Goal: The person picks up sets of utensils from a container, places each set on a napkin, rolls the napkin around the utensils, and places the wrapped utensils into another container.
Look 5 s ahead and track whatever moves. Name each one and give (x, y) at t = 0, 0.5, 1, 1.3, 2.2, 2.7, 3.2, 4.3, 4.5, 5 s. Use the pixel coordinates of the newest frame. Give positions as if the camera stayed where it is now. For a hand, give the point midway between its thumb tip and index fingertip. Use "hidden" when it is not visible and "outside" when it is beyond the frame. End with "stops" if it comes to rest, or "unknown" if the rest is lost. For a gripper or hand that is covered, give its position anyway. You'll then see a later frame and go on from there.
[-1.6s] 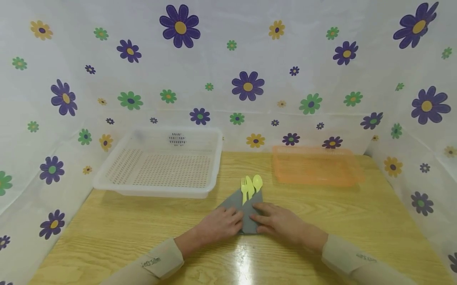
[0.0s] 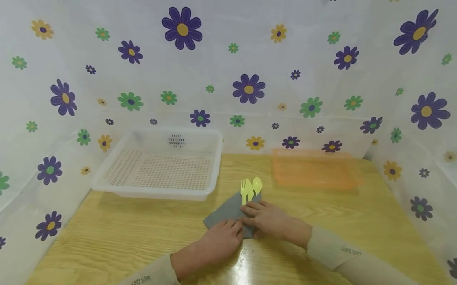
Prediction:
left hand: (232, 228) (230, 227) (229, 230) (229, 230) (227, 228) (213, 233) (215, 228) (221, 225) (224, 223) (231, 223)

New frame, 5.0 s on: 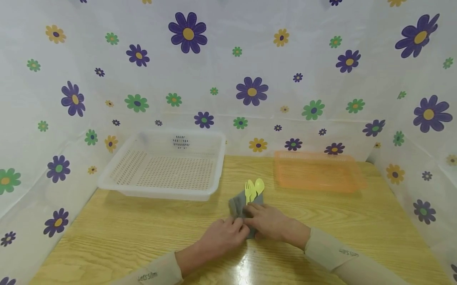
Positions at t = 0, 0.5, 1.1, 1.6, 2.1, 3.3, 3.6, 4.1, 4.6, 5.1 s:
gray cloth napkin: (243, 212) (242, 215) (247, 214) (251, 213) (253, 213) (257, 214) (257, 214) (257, 215) (258, 214) (261, 216)
left hand: (233, 223) (232, 226) (238, 225) (241, 228) (246, 229) (245, 226) (245, 223) (245, 220) stops
right hand: (240, 224) (241, 225) (242, 224) (244, 221) (246, 215) (252, 209) (250, 213) stops

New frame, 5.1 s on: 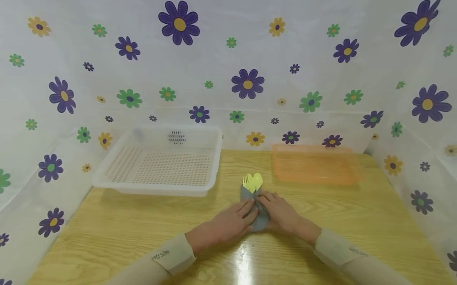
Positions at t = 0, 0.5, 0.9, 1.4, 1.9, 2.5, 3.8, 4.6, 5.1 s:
right hand: (248, 209) (247, 209) (252, 208) (254, 213) stops

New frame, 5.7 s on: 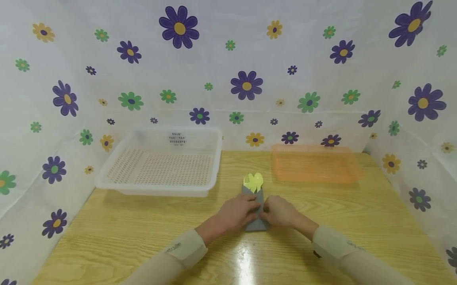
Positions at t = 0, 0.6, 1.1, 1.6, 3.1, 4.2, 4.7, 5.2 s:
gray cloth napkin: (258, 209) (254, 209) (254, 208) (254, 208) (253, 206) (254, 195) (251, 188) (253, 186)
yellow plastic utensil set: (253, 184) (253, 184) (252, 184) (249, 183) (253, 178) (254, 165) (248, 158) (248, 156)
left hand: (250, 206) (242, 210) (243, 210) (243, 210) (244, 202) (248, 186) (245, 179) (247, 177)
right hand: (256, 211) (254, 210) (255, 210) (252, 209) (250, 208) (252, 196) (251, 189) (256, 186)

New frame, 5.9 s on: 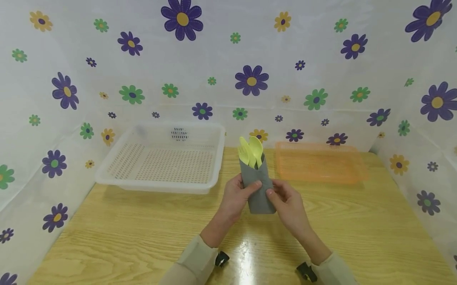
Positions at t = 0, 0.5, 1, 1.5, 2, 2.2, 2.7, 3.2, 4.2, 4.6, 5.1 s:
right hand: (258, 184) (258, 186) (259, 186) (262, 189) (256, 188) (255, 188) (256, 192) stops

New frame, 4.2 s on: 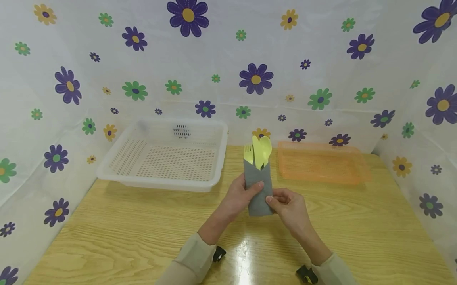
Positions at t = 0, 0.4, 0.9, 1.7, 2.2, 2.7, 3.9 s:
gray cloth napkin: (258, 188) (258, 188) (257, 189) (257, 190) (251, 187) (232, 174) (202, 149)
yellow plastic utensil set: (258, 154) (258, 154) (257, 155) (257, 156) (253, 152) (236, 138) (206, 123)
left hand: (254, 175) (254, 176) (253, 179) (252, 183) (247, 180) (229, 167) (201, 146)
right hand: (257, 192) (258, 191) (257, 192) (257, 195) (253, 193) (235, 180) (210, 161)

